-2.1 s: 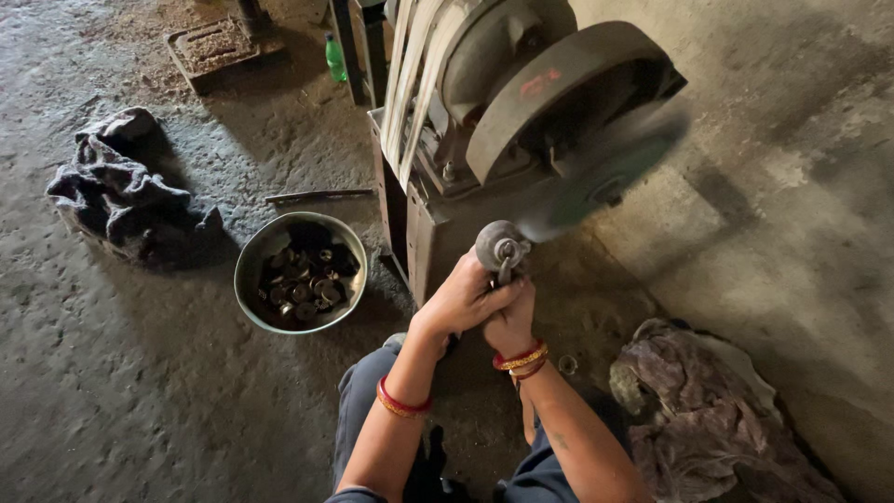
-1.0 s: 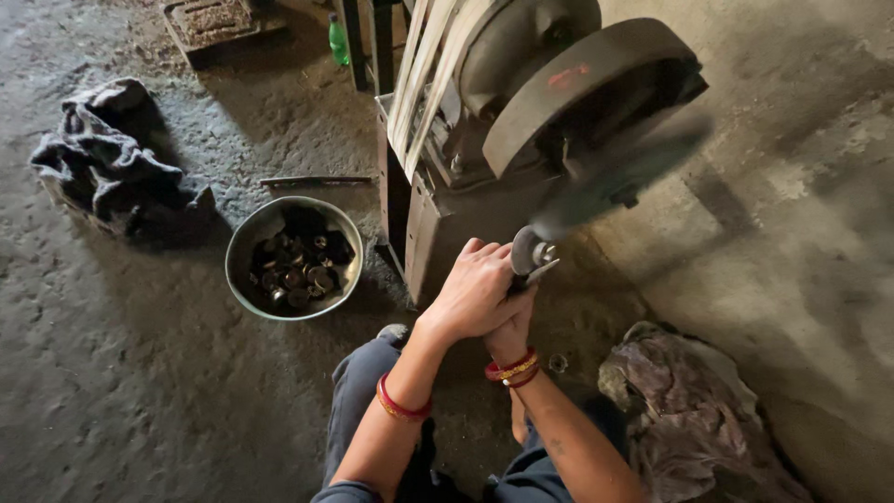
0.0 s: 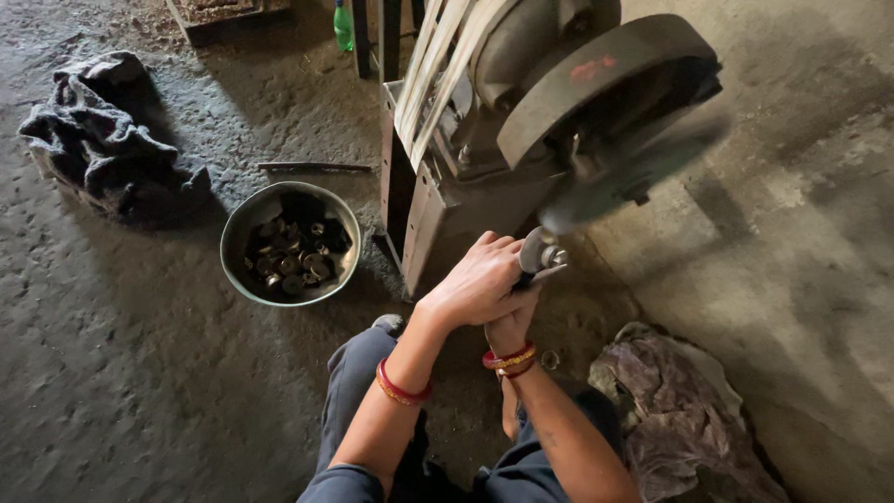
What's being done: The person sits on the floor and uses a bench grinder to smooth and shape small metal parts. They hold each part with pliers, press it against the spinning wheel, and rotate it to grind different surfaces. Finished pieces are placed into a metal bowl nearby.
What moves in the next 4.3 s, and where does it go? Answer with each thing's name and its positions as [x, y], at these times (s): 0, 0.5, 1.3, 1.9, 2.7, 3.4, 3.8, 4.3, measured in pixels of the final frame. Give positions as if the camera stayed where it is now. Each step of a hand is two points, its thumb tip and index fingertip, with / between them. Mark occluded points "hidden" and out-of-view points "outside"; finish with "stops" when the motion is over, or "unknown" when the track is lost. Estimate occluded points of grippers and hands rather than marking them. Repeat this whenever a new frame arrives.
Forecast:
round domed metal part: [541, 251] [543, 243] [547, 238] [547, 236] [555, 238] [560, 248] [547, 244] [551, 240]
orange-handled pliers: [532, 278] [537, 270] [542, 264] [541, 261] [548, 262] [554, 273] [544, 268] [547, 266]
right hand: [496, 280]/[508, 254] [496, 285]/[505, 264] [496, 289]/[505, 270] [497, 285]/[506, 269] [496, 295]/[513, 276] [496, 298]/[521, 271] [498, 299]/[517, 268] [496, 292]/[510, 277]

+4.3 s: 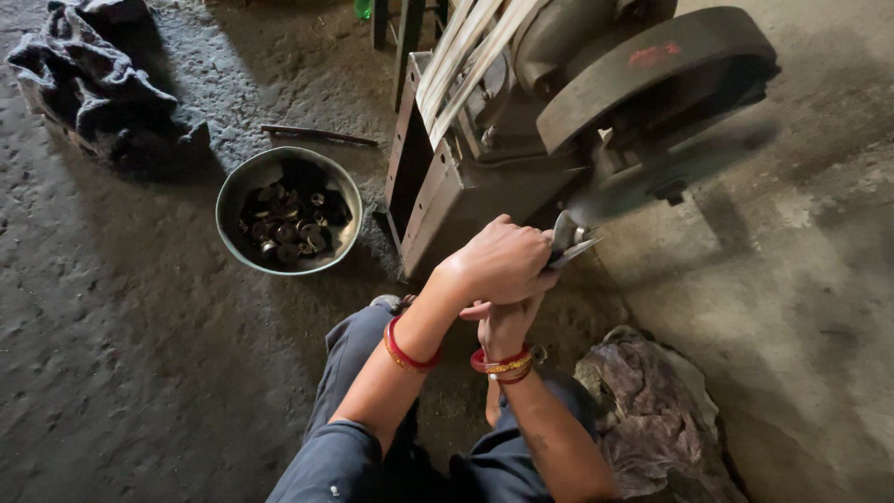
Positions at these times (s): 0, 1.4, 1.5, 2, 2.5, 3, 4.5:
round domed metal part: [568, 233] [479, 277] [478, 268] [500, 298] [533, 287] [552, 248] [559, 253]
orange-handled pliers: [562, 258] [496, 315] [499, 315] [507, 329] [529, 301] [550, 273] [546, 279]
left hand: [555, 280]/[529, 262] [444, 278]/[505, 272] [446, 266]/[506, 254] [481, 278]/[516, 297] [506, 271]/[550, 271] [547, 281]/[549, 236] [549, 289]/[552, 259]
right hand: [505, 279]/[520, 266] [489, 352]/[474, 325] [483, 352]/[473, 314] [471, 322]/[487, 275] [494, 298]/[503, 285] [510, 273]/[523, 253] [515, 266]/[514, 260]

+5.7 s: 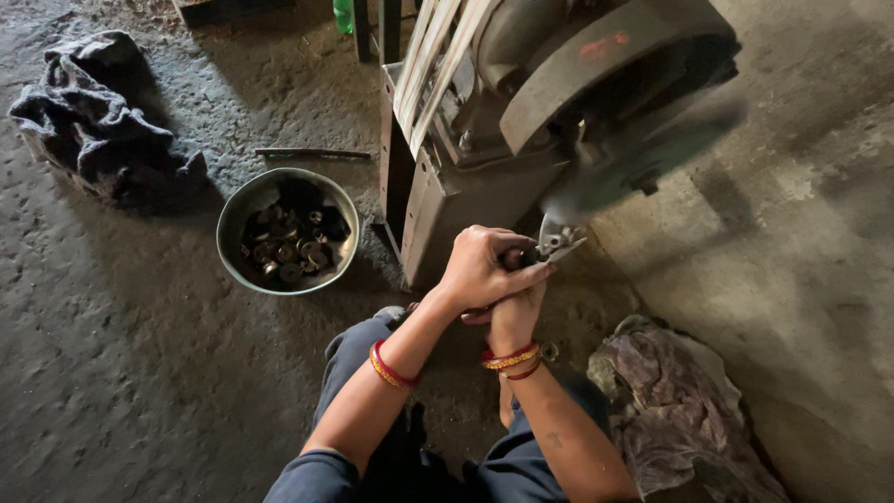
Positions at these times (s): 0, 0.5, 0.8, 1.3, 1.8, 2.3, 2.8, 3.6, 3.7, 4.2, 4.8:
round domed metal part: [556, 235] [547, 231] [551, 229] [552, 221] [543, 222] [547, 227] [515, 234] [502, 247] [497, 253] [540, 262] [556, 237]
orange-handled pliers: [550, 257] [546, 256] [548, 253] [551, 243] [543, 245] [546, 252] [520, 272] [511, 287] [508, 290] [545, 292] [558, 263]
left hand: [545, 271]/[532, 248] [536, 270]/[528, 248] [541, 266]/[531, 244] [540, 254]/[524, 248] [531, 258]/[524, 244] [541, 268]/[542, 233] [482, 228]/[527, 226] [475, 244]/[523, 221] [463, 240]/[525, 233] [489, 271]/[545, 237] [553, 272]/[549, 250]
right hand: [514, 264]/[508, 259] [501, 266]/[505, 255] [512, 263]/[512, 252] [517, 249]/[515, 241] [507, 255]/[502, 253] [515, 259]/[513, 252] [501, 288]/[487, 293] [483, 299]/[474, 289] [483, 300]/[474, 283] [505, 286]/[502, 271] [525, 260]/[524, 259]

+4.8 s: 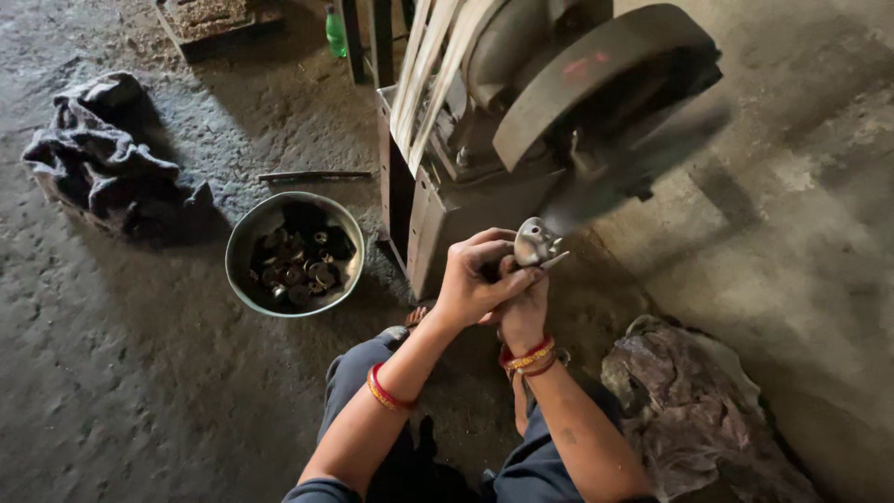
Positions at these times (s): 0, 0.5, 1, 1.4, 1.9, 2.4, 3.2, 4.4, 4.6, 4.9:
round domed metal part: [535, 242] [544, 248] [549, 248] [554, 247] [552, 241] [551, 241] [553, 238] [511, 278] [505, 290] [500, 257]
orange-handled pliers: [539, 267] [547, 272] [553, 271] [559, 270] [555, 260] [559, 261] [558, 259] [513, 311] [509, 321] [504, 299]
left hand: [532, 276]/[527, 255] [532, 280]/[526, 255] [541, 276]/[530, 257] [545, 273]/[531, 259] [540, 261]/[529, 253] [540, 266]/[528, 253] [543, 259]/[524, 261] [486, 312]/[524, 261] [484, 322]/[512, 277] [480, 286]/[505, 228]
right hand: [508, 266]/[507, 264] [531, 272]/[511, 264] [516, 267]/[506, 257] [521, 273]/[523, 257] [521, 265]/[516, 257] [518, 270]/[512, 260] [525, 261]/[522, 246] [487, 303]/[489, 295] [483, 304]/[491, 289] [475, 307]/[480, 312]

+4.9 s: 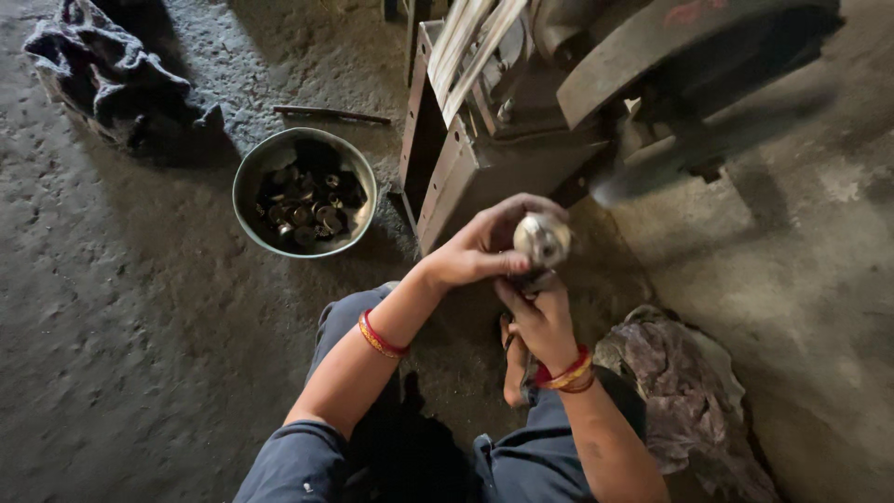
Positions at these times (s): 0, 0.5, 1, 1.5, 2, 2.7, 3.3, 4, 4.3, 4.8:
round domed metal part: [541, 240] [515, 225] [520, 235] [534, 246] [560, 246] [573, 227] [526, 237] [538, 224] [546, 228] [586, 218]
orange-handled pliers: [532, 284] [533, 271] [530, 277] [540, 269] [558, 281] [568, 266] [529, 281] [524, 266] [526, 270] [558, 247]
left hand: [527, 267]/[559, 210] [501, 195]/[525, 200] [515, 210]/[534, 218] [524, 209]/[527, 215] [558, 242]/[580, 233] [561, 250]/[578, 230] [545, 240]/[548, 221] [552, 219]/[566, 217] [554, 227]/[571, 229] [570, 276]/[567, 267]
right hand: [502, 288]/[506, 294] [510, 283]/[506, 265] [505, 290]/[498, 267] [512, 278]/[512, 267] [546, 285]/[542, 267] [544, 289]/[580, 258] [511, 292]/[540, 268] [554, 323]/[503, 308] [537, 337]/[487, 324] [565, 331]/[519, 313]

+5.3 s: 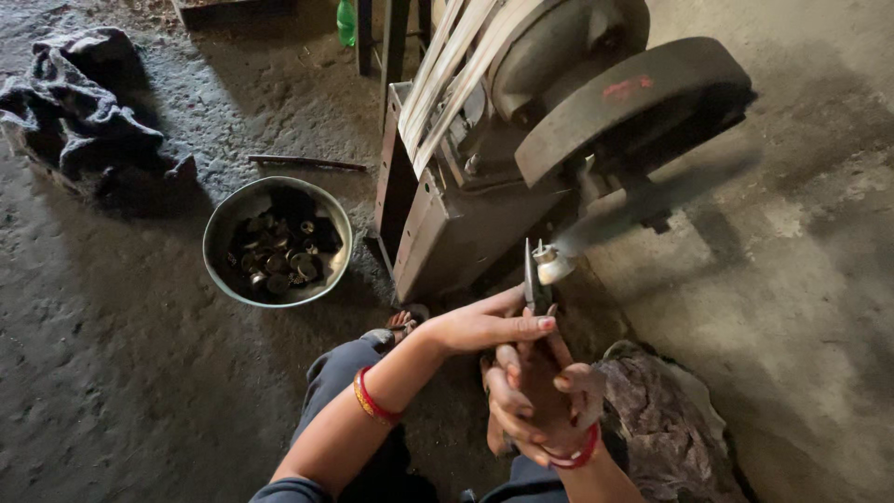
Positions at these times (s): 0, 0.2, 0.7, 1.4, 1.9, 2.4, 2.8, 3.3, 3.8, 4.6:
round domed metal part: [553, 264] [558, 267] [562, 268] [564, 273] [566, 268] [564, 277] [576, 270] [567, 274] [563, 268] [578, 274]
orange-handled pliers: [535, 293] [542, 296] [540, 295] [530, 291] [534, 288] [529, 291] [544, 284] [535, 287] [536, 284] [556, 297]
left hand: [545, 324]/[558, 309] [552, 325]/[559, 321] [546, 322]/[552, 320] [549, 303]/[542, 324] [551, 299]/[548, 308] [541, 310]/[552, 315] [553, 300]/[555, 301] [546, 307]/[555, 309] [552, 303]/[551, 307] [573, 306]/[570, 305]
right hand: [563, 373]/[525, 341] [569, 375]/[529, 350] [554, 378]/[505, 365] [498, 356]/[472, 348] [502, 350]/[476, 338] [490, 359]/[477, 346] [503, 345]/[492, 330] [492, 347]/[482, 340] [498, 347]/[484, 335] [569, 375]/[541, 309]

